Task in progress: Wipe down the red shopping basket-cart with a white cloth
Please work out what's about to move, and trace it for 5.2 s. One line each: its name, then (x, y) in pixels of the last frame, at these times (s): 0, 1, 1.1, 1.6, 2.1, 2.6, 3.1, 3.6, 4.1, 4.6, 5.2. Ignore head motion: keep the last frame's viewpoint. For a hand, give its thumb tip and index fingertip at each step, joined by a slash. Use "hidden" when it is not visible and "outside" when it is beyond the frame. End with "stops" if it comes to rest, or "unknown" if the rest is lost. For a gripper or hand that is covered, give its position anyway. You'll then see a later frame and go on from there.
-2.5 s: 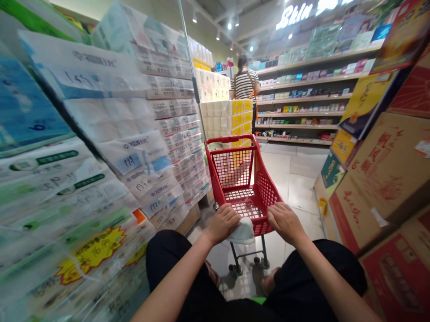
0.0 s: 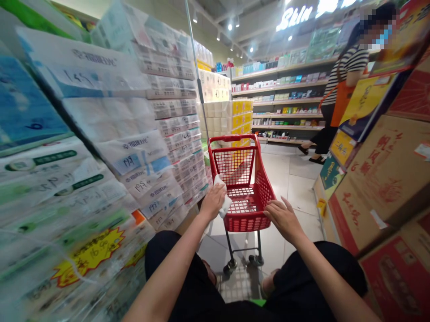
white cloth: (222, 196) (245, 230) (242, 230) (259, 210) (255, 207) (256, 210) (259, 198) (257, 203) (266, 218) (262, 218) (244, 221)
left hand: (224, 194)/(227, 190) (242, 213)/(243, 202) (244, 216)/(241, 203) (244, 217)/(238, 219) (239, 224)/(231, 226) (241, 223)/(232, 224) (244, 227)/(235, 228) (244, 223)/(238, 225) (256, 229)/(248, 207) (234, 217)/(235, 212) (240, 223)/(242, 203)
right hand: (267, 212)/(265, 213) (245, 217)/(243, 205) (241, 218)/(239, 211) (263, 213)/(256, 208) (263, 208)/(255, 204) (261, 212)/(254, 208) (264, 194)/(257, 192) (265, 204)/(258, 200) (247, 228)/(242, 211) (265, 215)/(260, 209) (242, 215)/(239, 211)

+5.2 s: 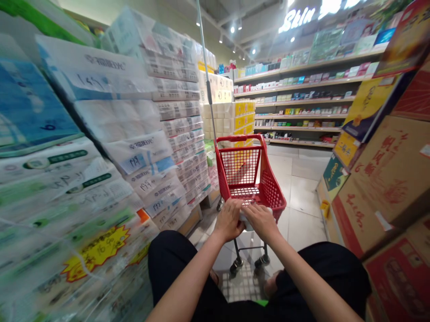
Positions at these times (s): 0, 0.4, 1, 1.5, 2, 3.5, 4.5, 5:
white cloth: (247, 220) (273, 217) (259, 220) (259, 219) (254, 216) (225, 207) (246, 227) (264, 191)
left hand: (244, 222)/(246, 202) (247, 222)/(250, 212) (252, 225)/(252, 209) (247, 209)/(248, 205) (264, 217)/(265, 212) (231, 210)/(232, 210) (244, 211)/(243, 203) (245, 213)/(242, 214)
right hand: (245, 215)/(242, 210) (276, 214)/(271, 208) (256, 214)/(253, 211) (273, 206)/(266, 201) (269, 209)/(263, 203) (258, 216)/(253, 211) (244, 220)/(241, 214) (279, 196)/(270, 188)

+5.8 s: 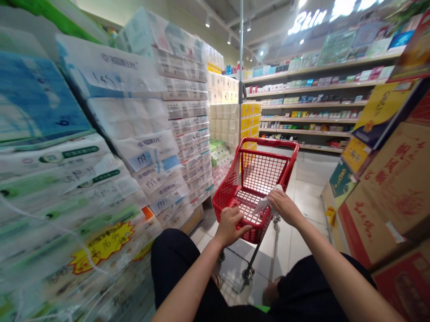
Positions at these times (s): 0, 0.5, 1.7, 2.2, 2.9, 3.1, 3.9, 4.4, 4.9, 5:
red shopping basket-cart: (253, 191) (254, 190) (261, 188) (262, 189) (259, 189) stops
white cloth: (269, 200) (268, 213) (254, 226) (271, 229) (253, 220) (251, 218) (243, 217) (234, 210) (239, 216) (239, 216)
left hand: (251, 226)/(243, 221) (250, 223)/(247, 214) (243, 225)/(246, 202) (255, 235)/(257, 207) (266, 222)/(266, 213) (263, 223)/(263, 218) (263, 222)/(262, 219) (236, 214)/(243, 211) (260, 223)/(262, 218) (260, 223)/(263, 218)
right hand: (269, 200)/(266, 202) (256, 221)/(255, 221) (255, 221)/(252, 216) (272, 225)/(270, 221) (272, 219)/(266, 213) (270, 218)/(265, 207) (263, 222)/(261, 207) (265, 222)/(262, 210) (259, 223)/(256, 208) (261, 224)/(257, 208)

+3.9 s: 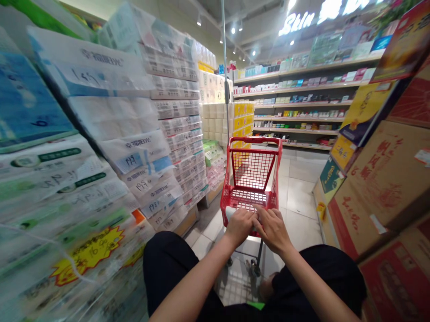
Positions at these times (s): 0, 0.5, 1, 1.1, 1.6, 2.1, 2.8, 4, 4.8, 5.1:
red shopping basket-cart: (251, 188) (251, 188) (250, 187) (250, 187) (253, 188) (252, 187) (255, 188) (250, 187) (247, 187) (241, 186)
white cloth: (236, 216) (227, 210) (233, 216) (233, 216) (229, 208) (240, 218) (233, 213) (252, 214) (245, 197) (241, 196)
left hand: (256, 220)/(255, 218) (230, 214)/(236, 210) (253, 222)/(255, 217) (253, 222)/(256, 217) (227, 214)/(234, 211) (257, 223)/(260, 217) (240, 219)/(243, 214) (255, 215)/(259, 213) (245, 196)/(249, 194) (241, 195)/(243, 193)
right hand: (256, 220)/(254, 206) (258, 221)/(255, 209) (252, 222)/(249, 207) (254, 222)/(250, 207) (262, 222)/(257, 210) (259, 223)/(254, 209) (267, 219)/(263, 210) (281, 204)/(276, 197) (277, 202)/(274, 199) (281, 203)/(274, 198)

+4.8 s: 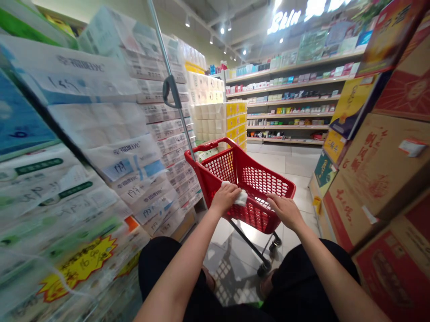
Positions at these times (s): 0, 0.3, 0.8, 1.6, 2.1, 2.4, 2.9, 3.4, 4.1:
white cloth: (239, 197) (235, 196) (210, 189) (257, 214) (227, 200) (224, 197) (222, 185) (223, 205) (243, 228)
left hand: (239, 196)/(242, 193) (234, 195)/(237, 193) (213, 189)/(216, 186) (263, 218)/(266, 211) (227, 199)/(230, 195) (224, 196)/(228, 193) (227, 192)/(230, 190) (233, 220)/(236, 216) (238, 229)/(245, 216)
right hand: (270, 200)/(267, 197) (274, 200)/(268, 196) (278, 201)/(270, 199) (272, 206)/(265, 200) (263, 215)/(257, 207) (254, 224)/(249, 214) (271, 218)/(271, 212) (255, 222)/(256, 214) (247, 213)/(241, 202)

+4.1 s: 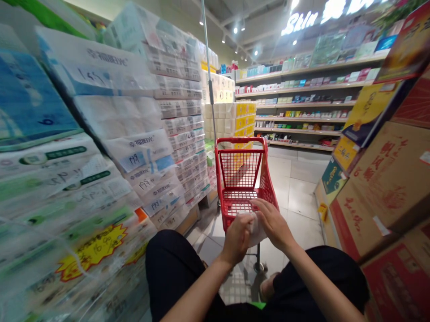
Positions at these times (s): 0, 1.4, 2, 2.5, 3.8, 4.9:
white cloth: (252, 228) (240, 231) (250, 215) (251, 216) (245, 218) (247, 225)
left hand: (247, 228)/(254, 216) (214, 206)/(214, 213) (229, 213)/(229, 212) (226, 214)/(227, 215) (224, 215)/(225, 218) (229, 216)/(229, 218)
right hand: (257, 213)/(251, 202) (238, 226)/(234, 219) (253, 208)/(249, 207) (249, 211)/(244, 210) (247, 218)/(243, 217) (248, 230)/(240, 222)

